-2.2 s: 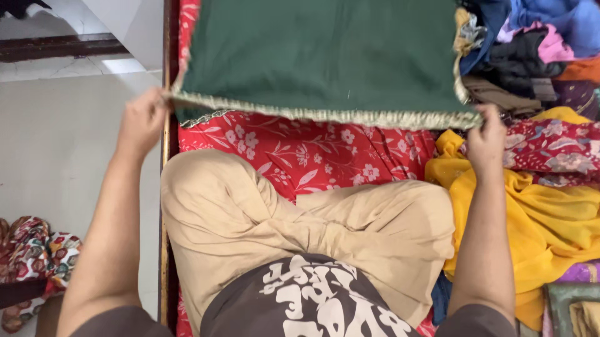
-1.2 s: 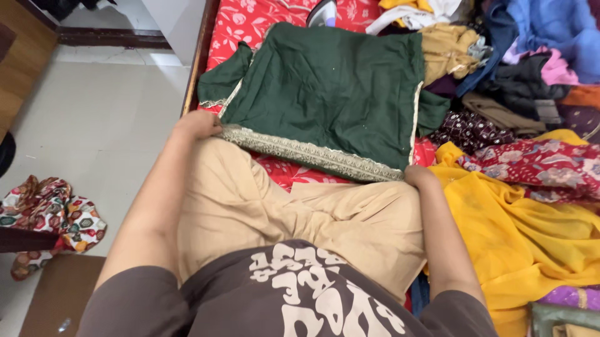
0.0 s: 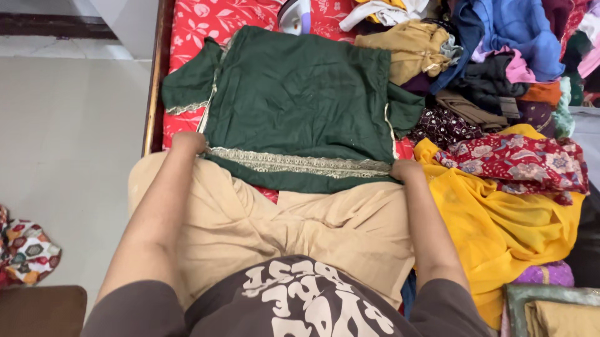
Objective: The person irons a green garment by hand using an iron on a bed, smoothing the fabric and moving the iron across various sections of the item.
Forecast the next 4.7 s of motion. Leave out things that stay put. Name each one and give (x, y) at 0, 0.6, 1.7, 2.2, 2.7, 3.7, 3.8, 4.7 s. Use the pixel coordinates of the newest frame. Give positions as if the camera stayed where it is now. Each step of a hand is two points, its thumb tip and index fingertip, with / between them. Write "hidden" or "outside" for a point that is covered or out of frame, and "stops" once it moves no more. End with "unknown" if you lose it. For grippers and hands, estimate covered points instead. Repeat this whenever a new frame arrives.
green garment with gold trim: (298, 108) (299, 111) (297, 116) (287, 109) (286, 109) (286, 106) (288, 105) (287, 100)
white and purple iron: (294, 16) (294, 16) (294, 16) (294, 16) (289, 56) (280, 124) (280, 122) (274, 121)
left hand: (208, 153)/(200, 146) (212, 130)/(202, 132) (211, 132)/(198, 129) (230, 94)/(222, 94) (227, 98)/(221, 97) (220, 105)/(209, 94) (218, 105)/(208, 94) (203, 87)/(200, 86)
right hand: (392, 172)/(395, 170) (382, 148)/(392, 142) (390, 160)/(403, 146) (312, 47)/(326, 36) unknown

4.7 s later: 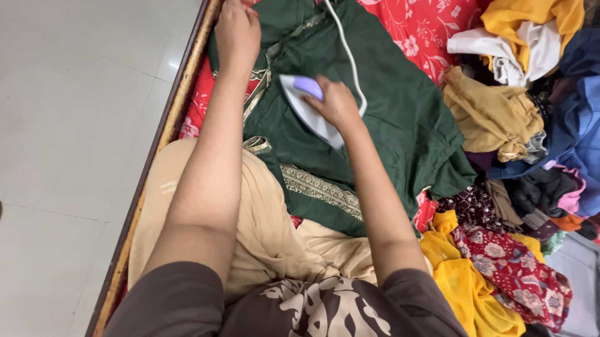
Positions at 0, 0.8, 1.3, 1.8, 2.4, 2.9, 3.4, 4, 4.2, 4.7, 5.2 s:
green garment with gold trim: (352, 108) (340, 115) (336, 125) (336, 125) (336, 125) (331, 123) (336, 110) (338, 115) stops
white and purple iron: (313, 108) (314, 118) (377, 157) (354, 127) (411, 187) (377, 153) (338, 130) (301, 134) (287, 128) (299, 151) (300, 122)
left hand: (250, 9)/(246, 5) (270, 27)/(270, 27) (287, 97)/(287, 78) (279, 95)/(282, 76) (276, 91)/(276, 74) (248, 57)/(240, 52) (264, 67)/(247, 40) (245, 27)/(242, 12) (241, 9)/(240, 11) outside/(228, 4) (263, 43)/(257, 52)
right hand: (304, 98)/(317, 88) (305, 109)/(319, 101) (376, 146)/(387, 144) (350, 121)/(366, 115) (409, 171)/(421, 174) (370, 142)/(386, 141) (330, 123)/(344, 116) (290, 132)/(301, 119) (277, 131)/(292, 120) (290, 152)/(304, 142) (289, 119)/(300, 105)

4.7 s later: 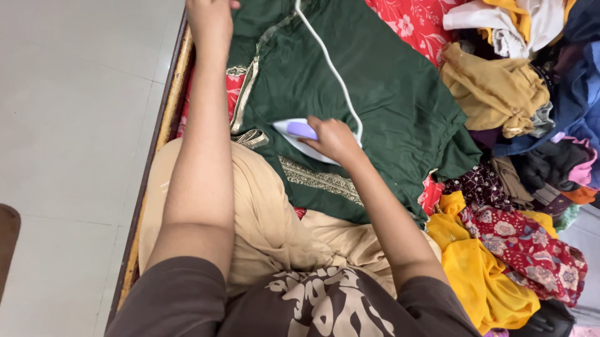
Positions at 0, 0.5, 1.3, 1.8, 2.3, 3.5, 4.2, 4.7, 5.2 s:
green garment with gold trim: (342, 105) (346, 102) (340, 102) (338, 99) (378, 123) (368, 109) (338, 94) (357, 96) (350, 96)
white and purple iron: (308, 139) (308, 110) (383, 152) (330, 131) (352, 105) (383, 124) stops
left hand: outside (266, 33)/(260, 43) (273, 66)/(263, 52) (240, 81)/(222, 67) (338, 103)/(351, 95) (390, 133)/(390, 114) (393, 131)/(390, 113) stops
right hand: (299, 141)/(312, 130) (296, 109)/(307, 93) (376, 142)/(391, 135) (320, 132)/(332, 120) (339, 130)/(330, 121) (489, 111)/(517, 107) (438, 87)/(437, 83) (462, 93)/(465, 89) (430, 131)/(425, 139)

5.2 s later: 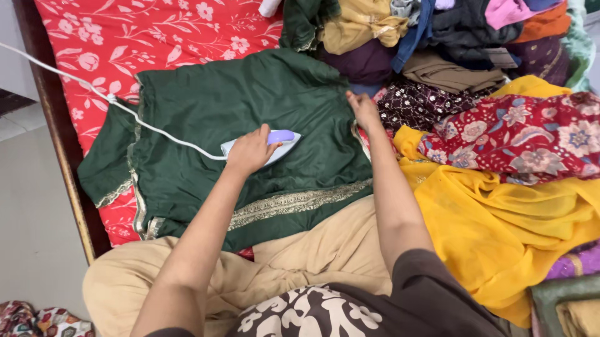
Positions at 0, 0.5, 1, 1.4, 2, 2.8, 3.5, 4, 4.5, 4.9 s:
green garment with gold trim: (248, 145) (242, 156) (245, 154) (245, 154) (256, 150) (263, 146) (270, 143) (272, 141) (239, 134) (236, 143)
white and purple iron: (262, 148) (311, 121) (313, 125) (322, 123) (356, 124) (344, 140) (297, 155) (360, 133) (326, 141) (309, 140)
left hand: (279, 144)/(264, 136) (330, 115)/(314, 107) (328, 117)/(312, 107) (336, 115)/(322, 101) (370, 119)/(356, 107) (358, 137)/(345, 124) (307, 154)/(295, 139) (381, 131)/(369, 118) (158, 182)/(144, 185) (167, 193)/(145, 191)
right hand: (347, 93)/(357, 99) (362, 132)/(362, 131) (364, 153)/(374, 151) (368, 155)/(374, 154) (375, 155)/(382, 153) (374, 164)/(385, 163) (383, 166)/(382, 166) (397, 144)/(396, 149) (338, 163)/(330, 157) (337, 138)/(324, 139)

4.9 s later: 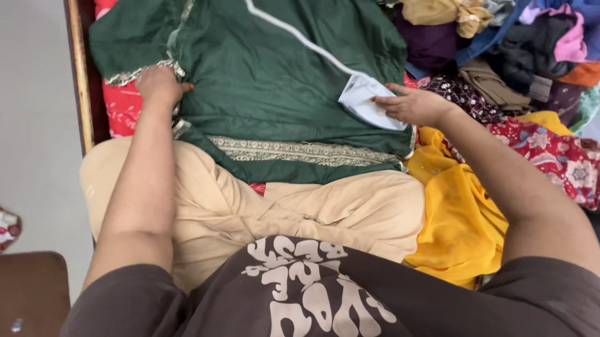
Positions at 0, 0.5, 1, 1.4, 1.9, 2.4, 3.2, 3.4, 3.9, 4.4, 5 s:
green garment with gold trim: (286, 73) (277, 81) (280, 80) (276, 79) (276, 81) (274, 86) (252, 66) (252, 66) (277, 82) (279, 73) (280, 75)
white and purple iron: (372, 103) (319, 104) (248, 105) (231, 99) (364, 122) (278, 95) outside hidden hidden hidden hidden
left hand: (194, 88)/(168, 75) (184, 80)/(165, 75) (173, 79)/(173, 76) (188, 89)/(165, 77) (191, 94)/(165, 84) (192, 101)/(168, 90) (198, 75)/(175, 55) (192, 57)/(168, 41) (177, 42)/(174, 37) (180, 21)/(173, 18) (208, 129)/(203, 105)
right hand: (401, 112)/(387, 108) (321, 102)/(332, 90) (245, 107)/(254, 92) (228, 100)/(242, 85) (359, 121)/(375, 112) (275, 91)/(292, 79) outside (368, 52)/(388, 36) (399, 75)/(412, 61) (409, 39)/(438, 21) (357, 149)/(364, 125)

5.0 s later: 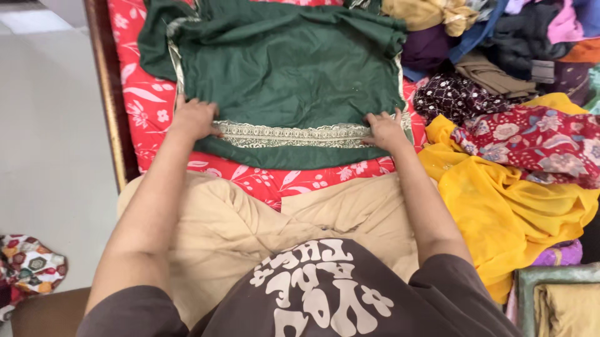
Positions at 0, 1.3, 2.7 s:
green garment with gold trim: (286, 80) (294, 89) (284, 74)
left hand: (224, 135)/(217, 114) (188, 40)/(177, 31) (219, 92)/(218, 84)
right hand: (361, 141)/(365, 119) (385, 47)/(387, 42) outside

